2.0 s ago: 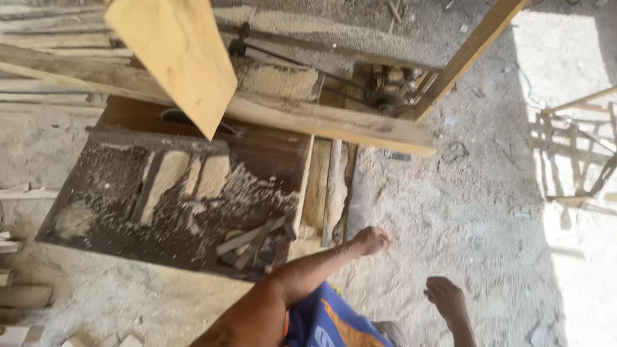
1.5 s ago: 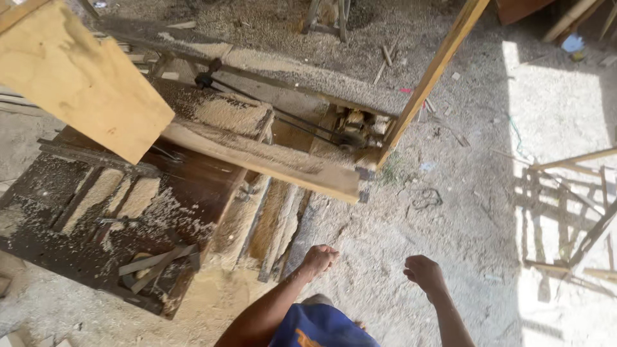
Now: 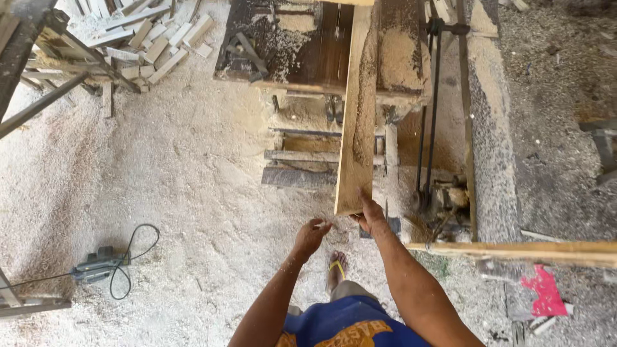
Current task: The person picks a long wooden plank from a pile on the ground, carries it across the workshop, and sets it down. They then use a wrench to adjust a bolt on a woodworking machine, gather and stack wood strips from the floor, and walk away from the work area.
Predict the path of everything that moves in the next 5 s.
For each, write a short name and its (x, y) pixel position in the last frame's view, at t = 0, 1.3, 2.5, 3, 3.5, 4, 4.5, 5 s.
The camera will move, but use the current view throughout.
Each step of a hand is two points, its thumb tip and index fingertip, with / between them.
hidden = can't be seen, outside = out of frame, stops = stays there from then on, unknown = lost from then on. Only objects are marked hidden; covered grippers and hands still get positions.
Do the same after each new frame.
long wooden plank: (361, 106) (352, 311) outside outside outside outside outside outside
left hand: (331, 223)/(322, 221) outside outside outside outside outside outside outside
right hand: (358, 183)/(353, 191) outside outside outside outside outside outside outside

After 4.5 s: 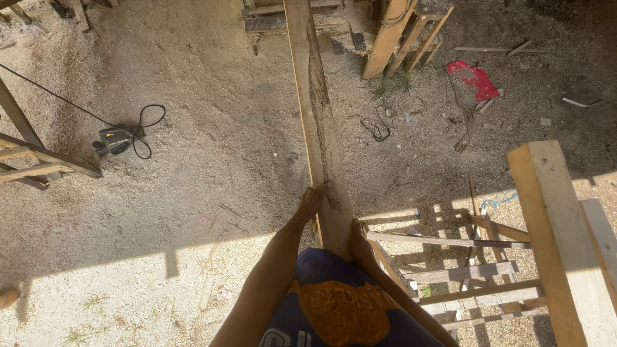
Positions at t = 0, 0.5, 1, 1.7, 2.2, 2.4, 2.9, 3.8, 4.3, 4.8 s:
long wooden plank: (316, 116) (316, 113) (318, 116) (315, 101) (315, 96) (317, 98) (321, 105) (315, 85) (314, 79) (314, 77)
left hand: (337, 187)/(332, 180) (327, 183)/(319, 194) (334, 211)/(333, 217) (332, 200)/(328, 210) (332, 198)/(327, 208) (335, 198)/(329, 209) (341, 212)/(336, 218) (333, 189)/(328, 198) (331, 175)/(325, 187) (330, 163)/(324, 177)
right hand: (356, 222)/(357, 227) (353, 211)/(337, 223) (356, 211)/(339, 222) (354, 198)/(337, 212) (355, 194)/(339, 211) (357, 196)/(339, 210) (363, 209)/(348, 224) (354, 183)/(336, 196) (352, 169)/(334, 184) (350, 159)/(332, 173)

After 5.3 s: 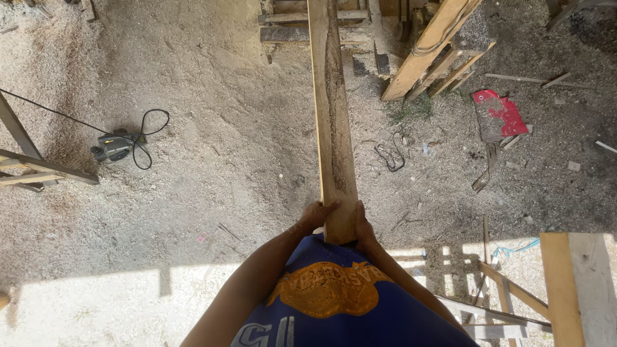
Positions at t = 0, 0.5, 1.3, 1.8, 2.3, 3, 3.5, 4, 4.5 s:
long wooden plank: (332, 112) (330, 100) (330, 87) (329, 76) stops
left hand: (340, 201)/(333, 212) (338, 189)/(329, 201) (337, 173)/(331, 187) (336, 168)/(330, 182) (334, 163)/(327, 175) (338, 159)/(331, 173) (336, 169)/(327, 181) (335, 161)/(326, 175) (335, 161)/(325, 174)
right hand: (362, 200)/(342, 212) (359, 187)/(339, 197) (357, 170)/(335, 181) (357, 164)/(336, 175) (355, 158)/(336, 172) stops

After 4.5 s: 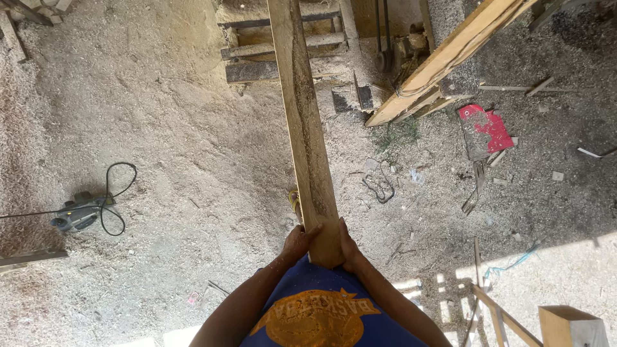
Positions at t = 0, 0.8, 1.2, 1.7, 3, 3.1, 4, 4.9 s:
long wooden plank: (305, 123) (304, 118) (303, 115) (304, 111) (302, 102) (302, 102) (302, 97) (300, 87)
left hand: (320, 225)/(310, 233) (318, 220)/(311, 226) (318, 216)/(309, 222) (317, 212)/(309, 219) (316, 199)/(309, 207) (316, 198)/(308, 208) (316, 192)/(307, 201) (314, 181)/(306, 190)
right hand: (343, 219)/(321, 228) (343, 214)/(324, 223) (342, 210)/(322, 220) (342, 205)/(322, 215) (340, 193)/(319, 204) (340, 192)/(319, 203) (341, 186)/(321, 197) (338, 176)/(317, 189)

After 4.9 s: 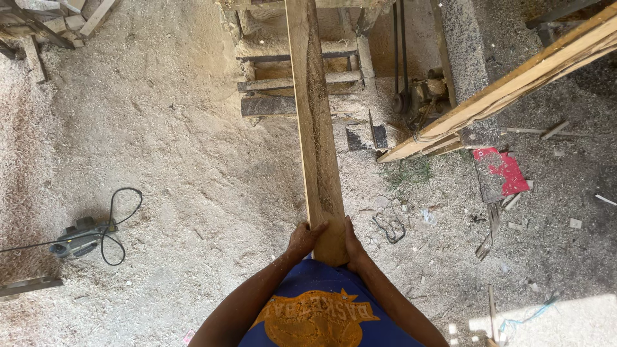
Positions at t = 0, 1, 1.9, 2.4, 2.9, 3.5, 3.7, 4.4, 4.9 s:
long wooden plank: (315, 125) (313, 116) (313, 104) (312, 106) (311, 97) (310, 89) (309, 84) stops
left hand: (326, 222)/(316, 229) (324, 212)/(313, 221) (321, 201)/(311, 210) (321, 199)/(311, 208) (320, 194)/(308, 205) (319, 184)/(310, 196) (319, 181)/(309, 193) (322, 167)/(317, 188) (318, 170)/(318, 183)
right hand: (350, 217)/(327, 227) (346, 207)/(324, 215) (345, 195)/(323, 205) (344, 194)/(323, 204) (343, 186)/(322, 197) (343, 176)/(319, 189) (341, 172)/(318, 185) (343, 163)/(317, 176) (343, 165)/(321, 176)

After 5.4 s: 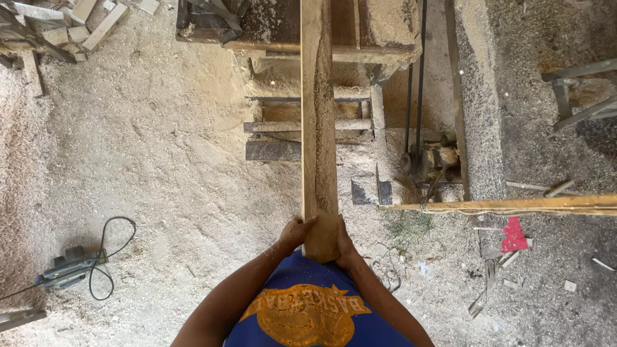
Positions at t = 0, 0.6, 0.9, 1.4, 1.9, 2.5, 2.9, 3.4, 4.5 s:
long wooden plank: (318, 125) (319, 109) (318, 100) (319, 90) (319, 83) (318, 72) (320, 68) (336, 73) outside
left hand: (315, 217)/(311, 227) (316, 202)/(312, 215) (315, 197)/(311, 209) (316, 187)/(314, 204) (316, 176)/(313, 193) (316, 159)/(312, 177) (317, 148)/(311, 166) (260, 131)/(259, 149) outside
right hand: (342, 215)/(318, 221) (343, 200)/(318, 206) (342, 194)/(317, 200) (342, 185)/(319, 193) (342, 175)/(318, 182) (342, 158)/(316, 169) (344, 145)/(319, 157) (332, 134)/(364, 151) outside

